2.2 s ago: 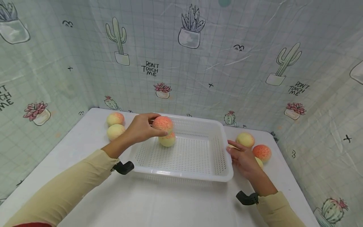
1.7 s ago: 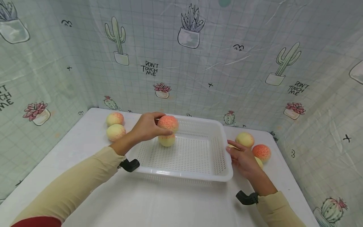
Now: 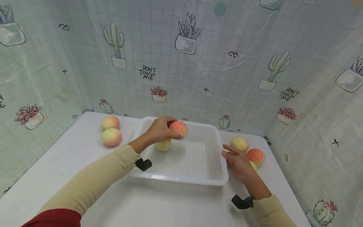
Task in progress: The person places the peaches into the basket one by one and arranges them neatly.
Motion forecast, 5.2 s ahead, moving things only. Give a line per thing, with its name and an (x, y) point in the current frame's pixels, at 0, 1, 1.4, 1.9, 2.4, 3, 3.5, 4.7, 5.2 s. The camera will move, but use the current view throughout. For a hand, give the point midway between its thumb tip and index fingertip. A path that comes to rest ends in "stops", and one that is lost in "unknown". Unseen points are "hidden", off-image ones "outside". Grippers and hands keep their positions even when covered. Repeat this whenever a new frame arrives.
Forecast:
red and yellow peach: (179, 130) (181, 131) (181, 130) (182, 131) (182, 133) (182, 133) (182, 134) (182, 141) (181, 142)
left hand: (179, 130) (182, 131) (182, 131) (182, 132) (182, 134) (182, 135) (182, 137) (181, 144) (180, 144)

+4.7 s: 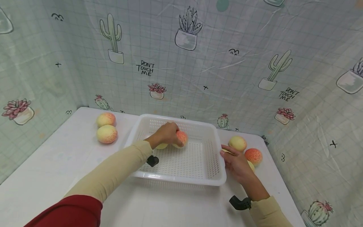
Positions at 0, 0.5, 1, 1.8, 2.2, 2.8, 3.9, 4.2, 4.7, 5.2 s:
left hand: (179, 142) (178, 142) (177, 143) (173, 130) (149, 117) (112, 120) (108, 131) stops

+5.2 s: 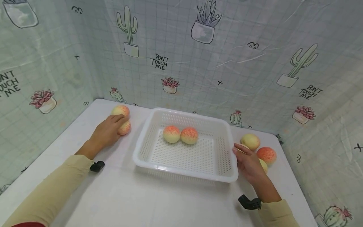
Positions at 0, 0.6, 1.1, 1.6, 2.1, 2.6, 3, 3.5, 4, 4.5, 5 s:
red and yellow peach: (122, 127) (120, 127) (122, 124) (127, 121) (131, 118) (139, 114) (148, 110) (159, 108) (173, 109) (180, 113) (193, 117)
left hand: (122, 125) (121, 126) (121, 125) (127, 121) (131, 119) (139, 115) (147, 112) (159, 110) (173, 111) (180, 116) (193, 121)

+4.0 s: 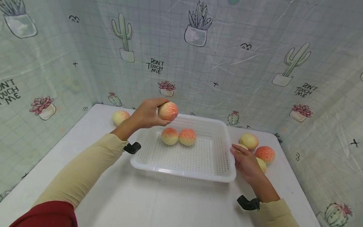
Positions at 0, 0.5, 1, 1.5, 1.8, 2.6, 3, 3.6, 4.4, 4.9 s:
red and yellow peach: (168, 112) (176, 116) (188, 119) (198, 123) (201, 125) (207, 130) (208, 131) (209, 135) (207, 143) (197, 155)
left hand: (169, 114) (176, 119) (189, 122) (199, 126) (202, 127) (209, 132) (210, 133) (210, 137) (208, 137) (212, 154)

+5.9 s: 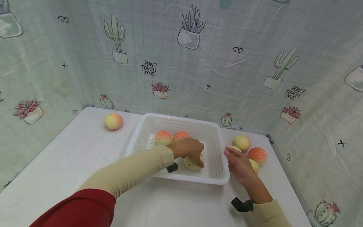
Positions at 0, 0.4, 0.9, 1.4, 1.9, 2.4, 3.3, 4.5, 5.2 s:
red and yellow peach: (193, 161) (194, 164) (198, 156) (202, 148) (201, 145) (200, 144) stops
left hand: (199, 162) (201, 163) (203, 157) (204, 149) (204, 147) (201, 147) (201, 140) (154, 111) (124, 109)

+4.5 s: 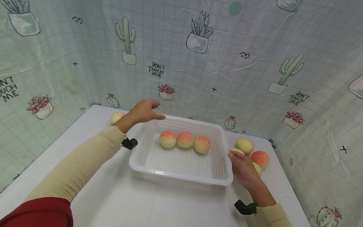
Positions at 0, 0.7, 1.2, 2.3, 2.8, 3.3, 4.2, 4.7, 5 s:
left hand: (161, 111) (131, 108) (123, 117) (116, 118) (112, 115) (113, 114) (115, 113) (118, 114) (120, 116)

